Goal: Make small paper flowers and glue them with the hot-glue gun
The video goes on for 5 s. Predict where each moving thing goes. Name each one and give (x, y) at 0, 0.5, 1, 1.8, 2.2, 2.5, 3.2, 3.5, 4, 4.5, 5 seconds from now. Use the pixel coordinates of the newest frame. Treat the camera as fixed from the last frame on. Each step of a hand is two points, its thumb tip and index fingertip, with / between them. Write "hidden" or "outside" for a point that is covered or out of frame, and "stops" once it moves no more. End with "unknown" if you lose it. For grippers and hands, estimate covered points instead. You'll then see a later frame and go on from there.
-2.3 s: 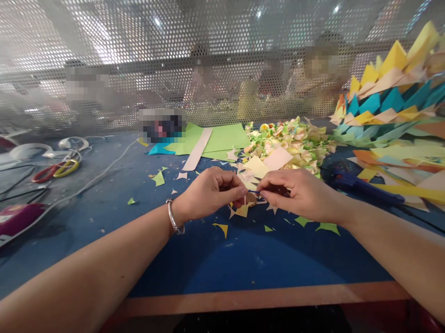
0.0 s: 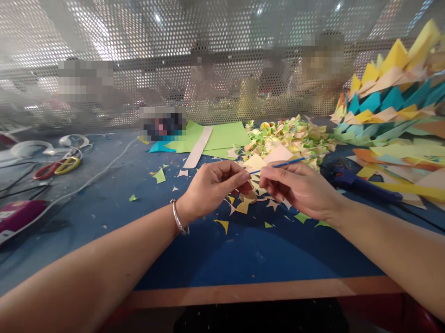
thin blue stick: (277, 166) (277, 162) (279, 165) (279, 166) (274, 161) (262, 152) (266, 155) (271, 158) (276, 162) stops
small pale paper flower piece: (249, 175) (250, 173) (251, 174) (251, 175) (248, 172) (240, 165) (243, 166) (245, 169) (249, 173) (250, 177) (249, 178)
left hand: (251, 174)/(249, 184) (251, 173)/(249, 183) (253, 175)/(250, 184) (252, 173)/(248, 184) (249, 171)/(247, 182) (242, 164)/(242, 173) (246, 167)/(243, 175) (249, 169)/(246, 177) (252, 175)/(249, 181) (253, 180)/(251, 182) (254, 180)/(249, 182)
right hand: (259, 168)/(263, 186) (263, 160)/(264, 186) (262, 164)/(265, 183) (262, 164)/(265, 183) (258, 171)/(262, 187) (260, 170)/(262, 188) (260, 169)/(262, 185) (264, 160)/(264, 180) (264, 161)/(267, 177) stops

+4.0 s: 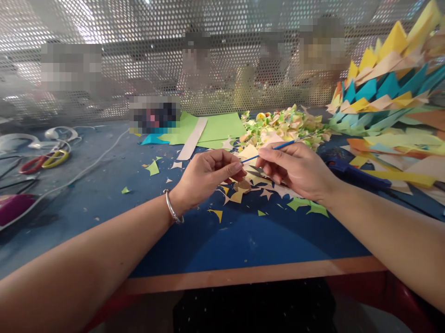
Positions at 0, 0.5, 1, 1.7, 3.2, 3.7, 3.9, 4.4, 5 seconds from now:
right hand: (256, 151)/(259, 167) (256, 154)/(261, 168) (258, 152)/(260, 168) (258, 154)/(265, 166) (259, 152)/(263, 168) (253, 165)/(256, 184) (251, 170)/(255, 179) (244, 174)/(246, 171) (242, 176)/(246, 180)

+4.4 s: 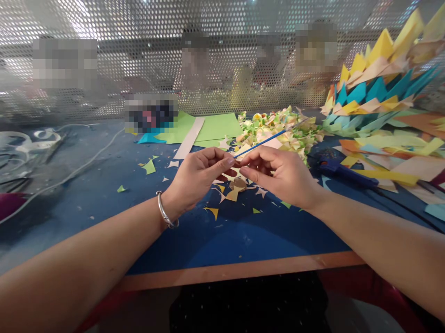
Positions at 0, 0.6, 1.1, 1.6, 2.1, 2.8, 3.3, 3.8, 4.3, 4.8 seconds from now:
thin blue stick: (260, 144) (262, 145) (261, 148) (267, 156) (267, 157) (268, 157) (266, 159) (267, 158) (267, 157) (264, 153)
small pale paper flower piece: (234, 162) (236, 165) (236, 165) (239, 167) (240, 170) (241, 169) (238, 169) (238, 167) (237, 171) (236, 171)
left hand: (239, 160)/(234, 167) (239, 162)/(236, 171) (235, 161)/(235, 167) (238, 168)/(237, 171) (240, 166)/(239, 174) (241, 173)/(239, 175) (237, 169)/(236, 173) (239, 168)/(236, 171) stops
right hand: (239, 173)/(241, 170) (237, 174)/(241, 179) (238, 170)/(244, 180) (247, 156)/(249, 172) (247, 158)/(250, 172) (247, 161)/(252, 174) (246, 156)/(250, 172) (240, 164)/(247, 176) (236, 178)/(241, 176) (236, 174)/(243, 181)

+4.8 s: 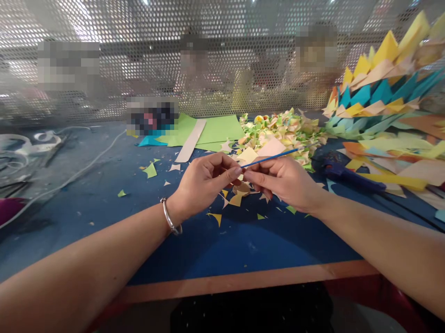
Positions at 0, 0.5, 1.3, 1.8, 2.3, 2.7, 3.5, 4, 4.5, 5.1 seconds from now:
right hand: (241, 180)/(247, 186) (243, 174)/(244, 185) (241, 183)/(241, 171) (241, 182)/(243, 180) (241, 179)/(244, 181) (250, 161)/(252, 179) (250, 165)/(254, 178) stops

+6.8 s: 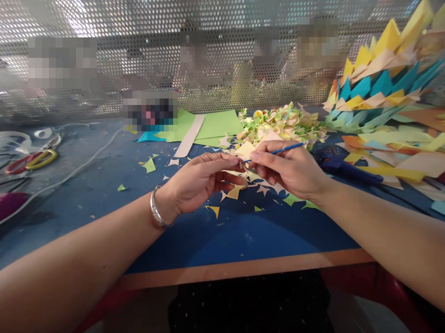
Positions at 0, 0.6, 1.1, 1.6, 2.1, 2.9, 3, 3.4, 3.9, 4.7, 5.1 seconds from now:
thin blue stick: (274, 153) (273, 153) (271, 153) (266, 150) (268, 144) (266, 147) (267, 148) (273, 152) (273, 155) stops
small pale paper flower piece: (243, 165) (242, 166) (240, 163) (236, 159) (239, 163) (238, 165) (239, 163) (243, 167) (244, 170) stops
left hand: (241, 161)/(242, 166) (246, 170)/(243, 170) (241, 163)/(238, 170) (236, 159)/(235, 167) (238, 159)/(235, 166) (238, 157)/(234, 167) (238, 159)/(235, 167) (243, 165)/(241, 175) (244, 168)/(244, 176) (244, 174)/(241, 177) (243, 167)/(242, 175)
right hand: (249, 155)/(254, 169) (248, 155)/(252, 170) (249, 154)/(251, 169) (248, 156)/(250, 174) (241, 165)/(245, 174) (240, 167)/(246, 179) (243, 160)/(247, 176) (245, 159)/(249, 172) (246, 162)/(252, 175) (244, 167)/(255, 178) (245, 166)/(255, 178)

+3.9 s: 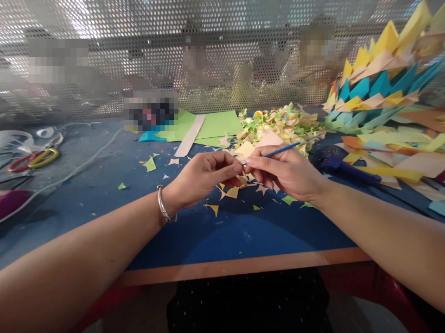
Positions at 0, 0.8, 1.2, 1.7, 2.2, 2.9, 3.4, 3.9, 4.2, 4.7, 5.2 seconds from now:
thin blue stick: (272, 154) (272, 156) (273, 156) (273, 157) (267, 148) (263, 140) (263, 141) (260, 145) (262, 146) (268, 156) (270, 156)
small pale paper flower piece: (243, 168) (243, 170) (242, 170) (242, 171) (238, 172) (236, 171) (237, 171) (234, 171) (235, 172) (239, 168) (241, 169)
left hand: (243, 167)/(243, 175) (243, 173)/(240, 176) (242, 165)/(241, 173) (243, 173)/(242, 176) (241, 165)/(239, 171) (242, 163)/(238, 169) (241, 164)/(239, 171) (238, 161)/(235, 171) (238, 162)/(234, 170) (240, 169)/(238, 173) (242, 170)/(240, 175)
right hand: (245, 161)/(250, 174) (243, 165)/(254, 177) (244, 165)/(253, 177) (244, 167)/(252, 177) (237, 179)/(244, 181) (238, 175)/(241, 173) (237, 175)/(243, 176) (236, 176)/(240, 178) (234, 180)/(241, 180) (243, 156)/(250, 174) (243, 162)/(252, 174)

